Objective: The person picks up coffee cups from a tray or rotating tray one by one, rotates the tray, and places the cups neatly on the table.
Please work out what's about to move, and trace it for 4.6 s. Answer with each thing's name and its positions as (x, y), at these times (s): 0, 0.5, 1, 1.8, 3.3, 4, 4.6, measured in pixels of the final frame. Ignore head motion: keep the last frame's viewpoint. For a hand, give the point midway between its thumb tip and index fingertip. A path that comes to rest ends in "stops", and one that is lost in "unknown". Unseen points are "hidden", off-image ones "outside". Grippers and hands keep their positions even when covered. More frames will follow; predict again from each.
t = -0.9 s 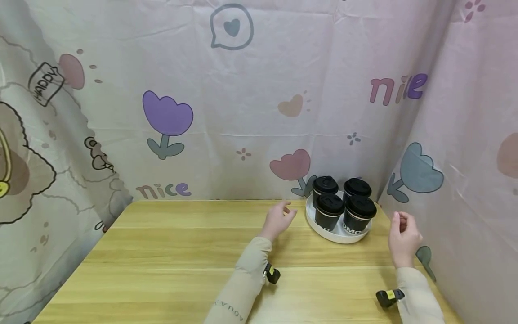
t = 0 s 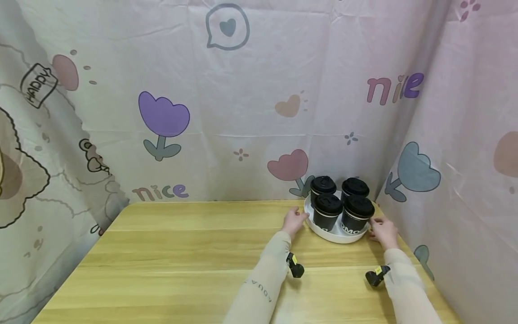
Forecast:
white round rotating tray: (337, 222) (337, 222) (337, 221) (334, 221) (304, 221) (285, 225) (270, 231)
black lidded coffee cup: (357, 214) (356, 214) (356, 214) (355, 212) (322, 212) (304, 216) (289, 222)
black lidded coffee cup: (354, 190) (354, 190) (354, 189) (352, 187) (321, 184) (303, 188) (288, 193)
black lidded coffee cup: (327, 212) (327, 212) (327, 212) (324, 211) (290, 213) (271, 218) (256, 224)
black lidded coffee cup: (322, 188) (322, 188) (322, 187) (320, 185) (287, 186) (269, 189) (253, 195)
left hand: (300, 212) (304, 214) (304, 215) (302, 214) (268, 217) (248, 222) (232, 229)
right hand: (371, 222) (368, 223) (367, 222) (366, 221) (333, 218) (315, 222) (299, 228)

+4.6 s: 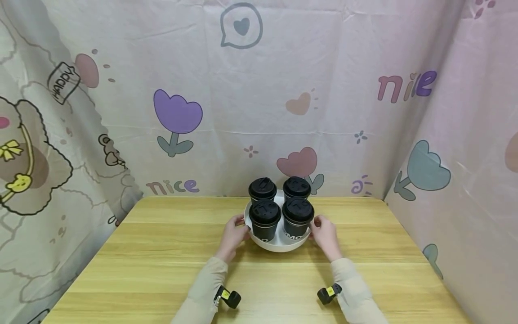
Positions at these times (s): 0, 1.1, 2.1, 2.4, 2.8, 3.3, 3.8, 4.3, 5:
white round rotating tray: (278, 226) (269, 238) stops
black lidded coffee cup: (297, 218) (286, 230) stops
black lidded coffee cup: (296, 190) (284, 202) stops
black lidded coffee cup: (265, 220) (253, 233) stops
black lidded coffee cup: (262, 191) (252, 203) stops
left hand: (241, 224) (230, 237) (226, 234) (223, 225) (223, 219) (227, 219) (229, 221) stops
right hand: (307, 224) (296, 238) (299, 234) (303, 222) (299, 204) (282, 212) (274, 222) stops

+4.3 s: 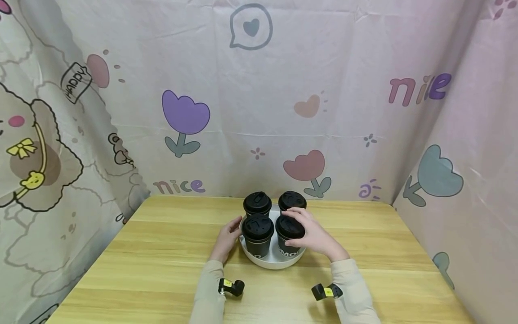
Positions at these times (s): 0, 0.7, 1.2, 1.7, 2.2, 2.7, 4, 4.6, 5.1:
black lidded coffee cup: (290, 234) (291, 233) (302, 226) (328, 218) (352, 219) (359, 224) stops
right hand: (280, 229) (281, 228) (293, 220) (321, 210) (348, 208) (357, 212) (356, 208) (349, 193) (324, 203)

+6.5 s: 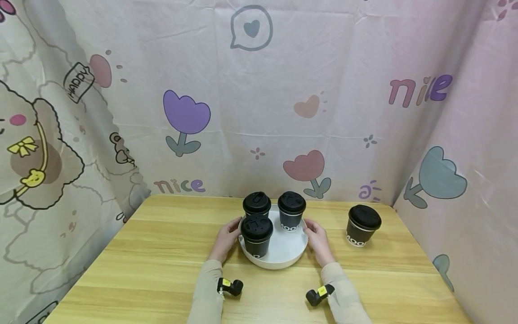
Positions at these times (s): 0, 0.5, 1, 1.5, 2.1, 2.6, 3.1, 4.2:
black lidded coffee cup: (291, 210) (291, 210) (291, 210) (291, 210) (291, 210) (291, 211) (295, 214) (297, 223)
black lidded coffee cup: (257, 236) (257, 236) (257, 236) (257, 236) (257, 236) (257, 236) (253, 231) (250, 224)
black lidded coffee cup: (257, 204) (257, 204) (257, 204) (257, 204) (257, 204) (257, 205) (261, 204) (268, 205)
left hand: (237, 224) (225, 212) (234, 195) (288, 215) (297, 256) (291, 266) (282, 265) (283, 260)

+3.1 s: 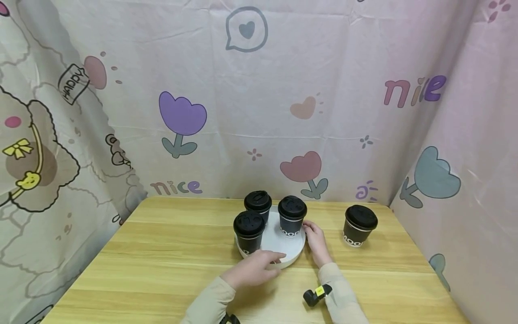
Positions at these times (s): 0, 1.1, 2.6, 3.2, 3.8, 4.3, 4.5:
black lidded coffee cup: (292, 215) (294, 223) (287, 237) stops
black lidded coffee cup: (249, 232) (247, 225) (252, 210) stops
black lidded coffee cup: (258, 205) (265, 205) (280, 205) stops
left hand: (279, 266) (280, 261) (257, 265) (253, 248) (226, 209) (223, 214) (227, 217)

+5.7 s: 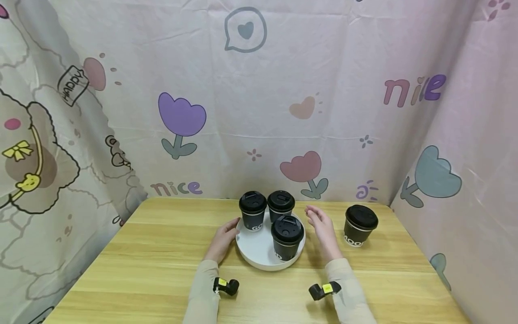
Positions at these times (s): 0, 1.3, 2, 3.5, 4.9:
black lidded coffee cup: (359, 226) (359, 226) (359, 226) (365, 224) (383, 227)
black lidded coffee cup: (287, 238) (285, 239) (290, 233) (327, 221) (343, 221)
right hand: (304, 210) (272, 233) (277, 227) (320, 211) (337, 211)

